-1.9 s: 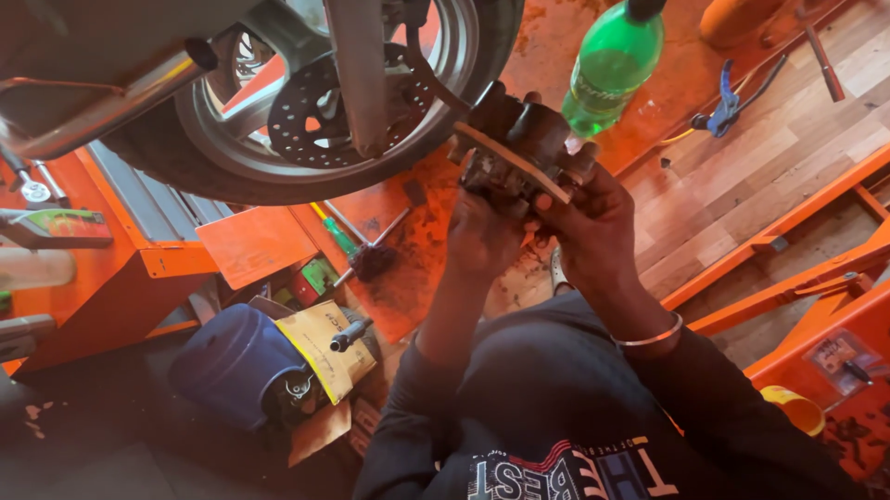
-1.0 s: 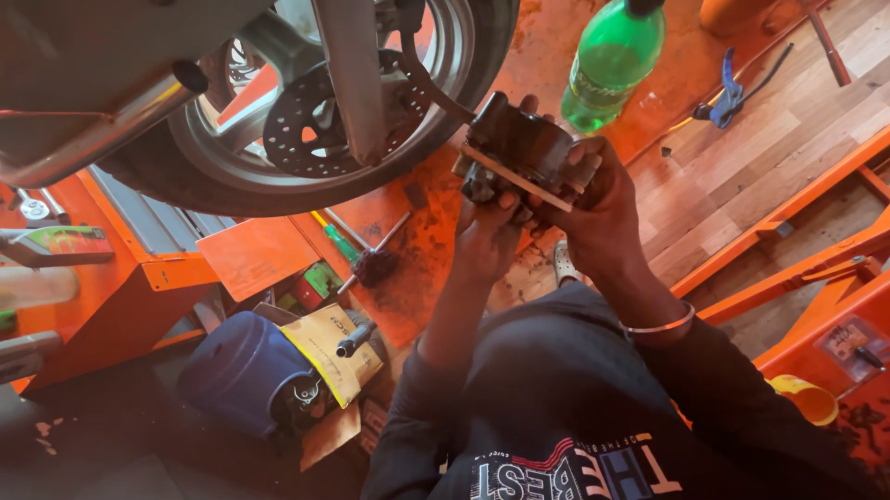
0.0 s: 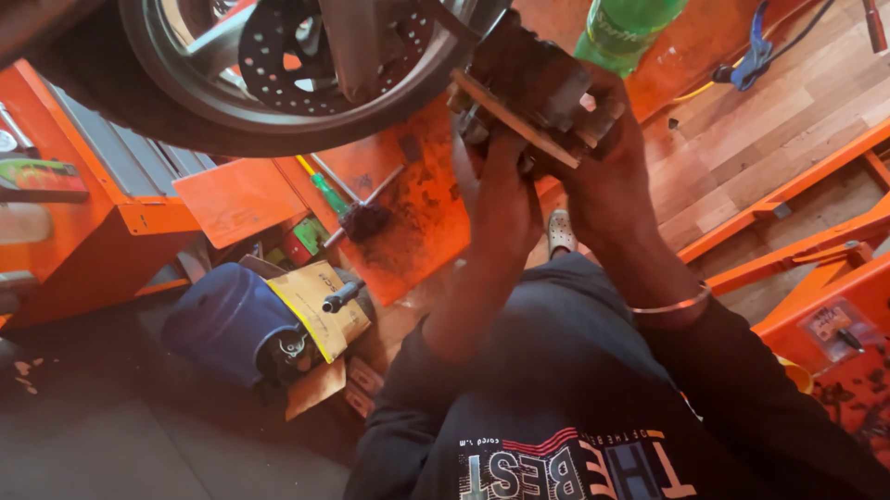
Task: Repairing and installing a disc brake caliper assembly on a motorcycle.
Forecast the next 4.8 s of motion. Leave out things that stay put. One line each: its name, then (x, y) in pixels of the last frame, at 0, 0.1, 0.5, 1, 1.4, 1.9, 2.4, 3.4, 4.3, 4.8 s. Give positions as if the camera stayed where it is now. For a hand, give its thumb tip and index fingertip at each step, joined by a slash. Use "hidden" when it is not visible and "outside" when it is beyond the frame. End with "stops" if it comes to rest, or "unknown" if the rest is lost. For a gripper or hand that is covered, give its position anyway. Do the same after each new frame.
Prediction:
black brake caliper with metal bracket: (528, 94) (531, 90) (514, 68) (528, 73) (526, 96) (558, 64) (544, 64) (550, 59) (528, 82) (542, 85)
left hand: (520, 125)/(497, 89) (511, 121)/(494, 90) (485, 118)/(511, 90) (516, 110)/(522, 97) (524, 141)/(501, 94) (542, 109)/(542, 82) (534, 102)/(543, 85) (530, 100)/(527, 65) (371, 258)/(357, 222) (376, 233)/(371, 228)
right hand: (542, 125)/(563, 77) (548, 122)/(568, 75) (572, 145)/(587, 104) (568, 132)/(589, 100) (570, 135)/(583, 105) (611, 92)/(601, 79) (598, 104)/(588, 91) (591, 95)/(585, 77) (495, 146)/(542, 57) (514, 164)/(557, 60)

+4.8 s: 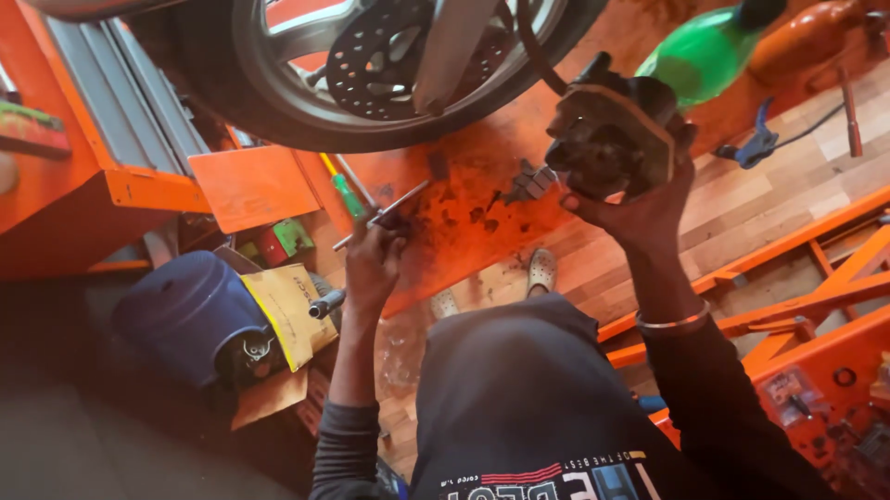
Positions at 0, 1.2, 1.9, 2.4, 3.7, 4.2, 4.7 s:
black brake caliper with metal bracket: (612, 133) (611, 152) (607, 127) (609, 134) (631, 154) (640, 158) (626, 150)
dark brake pad: (534, 179) hidden hidden hidden (623, 187) (615, 190) (607, 180)
dark purple rag: (389, 231) (374, 256) stops
left hand: (398, 238)/(394, 232) (545, 176)/(544, 114) (535, 178)/(534, 152) (556, 169)/(560, 134) (545, 178)/(598, 100) (553, 179)/(604, 103) (615, 188)/(616, 137)
right hand: (569, 199)/(629, 115) (576, 217)/(656, 161) (532, 198)/(554, 199) (528, 206)/(554, 197) (651, 223)/(682, 227) (641, 214)/(679, 234) (646, 216)/(674, 220)

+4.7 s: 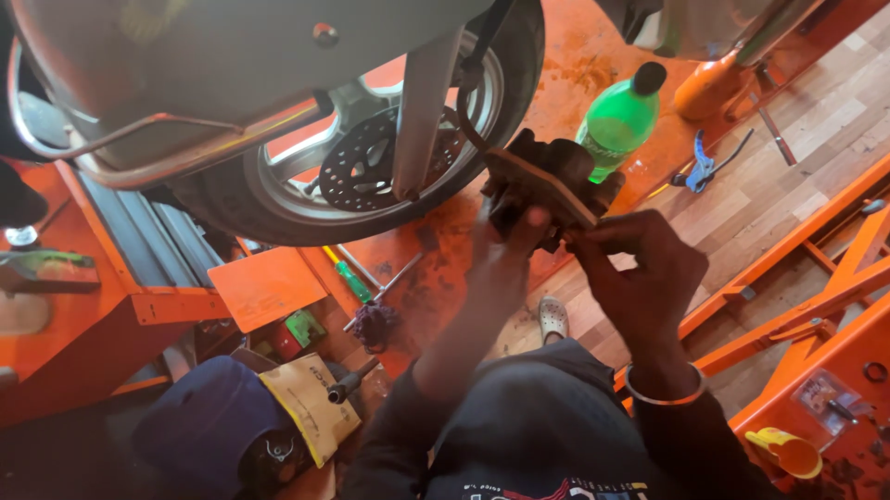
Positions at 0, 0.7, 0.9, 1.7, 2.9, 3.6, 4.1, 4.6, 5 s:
black brake caliper with metal bracket: (545, 186) (556, 178) (557, 186) (554, 178) (540, 183) (558, 180) (576, 172) (580, 161) (578, 160)
dark brake pad: hidden hidden hidden hidden hidden (655, 250) (594, 177) (582, 172) (572, 170)
left hand: (542, 215)/(539, 179) (558, 203)/(543, 168) (565, 209)/(546, 169) (544, 202)/(538, 174) (526, 202)/(513, 170) (546, 192)/(541, 168) (563, 197)/(547, 158) (572, 207)/(556, 160) (567, 206)/(554, 151)
right hand: (576, 233)/(595, 230) (586, 220)/(624, 220) (588, 230)/(631, 233) (613, 217)/(650, 204) (506, 247)/(510, 222) (677, 276)/(703, 258) (636, 208)/(657, 207) (634, 199)/(648, 194) (639, 186)/(639, 166)

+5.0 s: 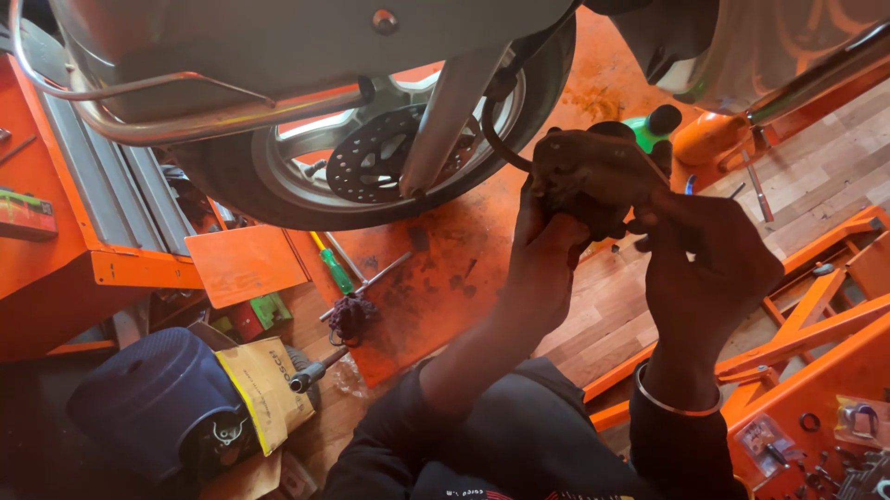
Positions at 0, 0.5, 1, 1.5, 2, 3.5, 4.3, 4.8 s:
black brake caliper with metal bracket: (598, 175) (603, 162) (571, 190) (499, 209) (472, 217) (458, 212) (459, 216) (468, 213)
metal pad retaining pin: hidden hidden hidden hidden hidden (507, 238) (509, 234) (502, 262)
left hand: (580, 219)/(574, 162) (573, 223)/(580, 170) (558, 205)/(555, 182) (439, 217)/(506, 182) (428, 214)/(488, 196) (416, 205)/(457, 197) (433, 213)/(441, 188) (444, 215)/(443, 194)
right hand: (658, 210)/(664, 190) (652, 214)/(654, 200) (589, 245)/(594, 232) (558, 276)/(563, 265) (531, 312)/(530, 307) (522, 238)/(547, 219) (530, 226)/(552, 211) (474, 257)/(480, 247)

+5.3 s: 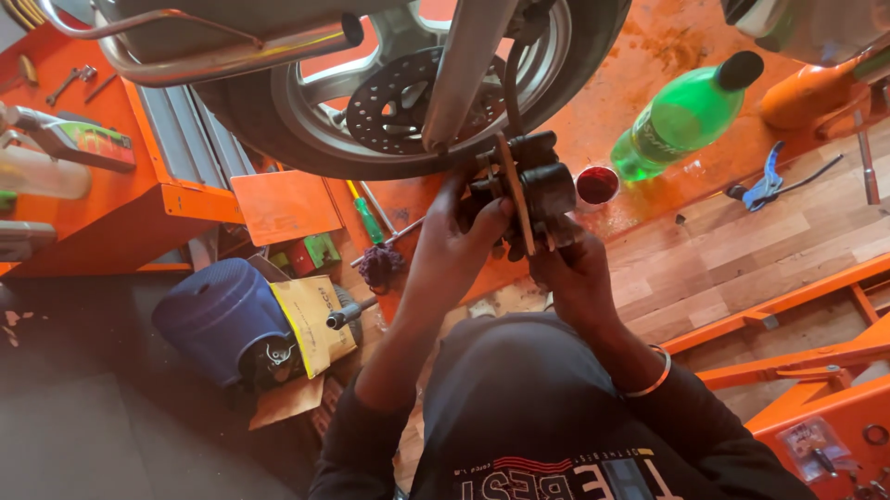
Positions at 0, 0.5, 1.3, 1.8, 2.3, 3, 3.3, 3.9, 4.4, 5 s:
black brake caliper with metal bracket: (526, 192) (521, 194) (489, 177) (497, 172) (501, 170) (506, 163) (515, 164) (501, 164) (518, 168) (514, 170)
metal pad retaining pin: hidden hidden (573, 265) (571, 203) (549, 205) (552, 195) (562, 198) stops
left hand: (503, 203)/(497, 164) (528, 266)/(474, 150) (482, 216)/(469, 157) (493, 219)/(474, 161) (497, 214)/(470, 149) (502, 206)/(474, 136) (507, 209)/(478, 135) (505, 200)/(485, 139) (508, 201)/(481, 137) (483, 211)/(488, 148)
right hand: (534, 241)/(523, 231) (540, 240)/(531, 243) (575, 290)/(570, 265) (607, 211)/(621, 194) (591, 197)/(597, 183) (577, 183)/(580, 195) (597, 204)/(595, 190) (594, 196)/(587, 185) (578, 204)/(597, 223) (585, 202)/(585, 194)

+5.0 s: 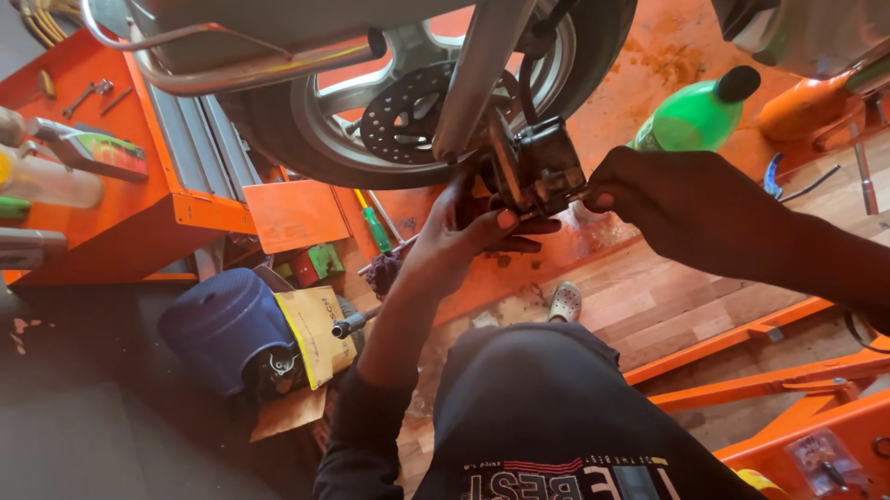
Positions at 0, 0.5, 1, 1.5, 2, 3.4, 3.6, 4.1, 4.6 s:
black brake caliper with metal bracket: (534, 169) (533, 174) (541, 174) (558, 178) (543, 181) (522, 179) (518, 179) (487, 173) (494, 179)
metal pad retaining pin: (578, 194) (578, 205) (585, 214) (589, 213) (593, 213) hidden (559, 206) hidden hidden
left hand: (505, 209)/(506, 149) (511, 220)/(511, 155) (513, 230)/(507, 166) (536, 240)/(515, 155) (557, 237)/(507, 152) (527, 222)/(498, 158) (536, 227)/(510, 161) (500, 222)/(500, 177) (511, 221)/(501, 174)
right hand: (604, 200)/(604, 193) (614, 207)/(606, 200) (605, 224)/(607, 214) (622, 216)/(629, 236) (630, 231)/(606, 211) (573, 227)/(571, 222) (573, 220)/(579, 211) outside (824, 87)/(829, 89)

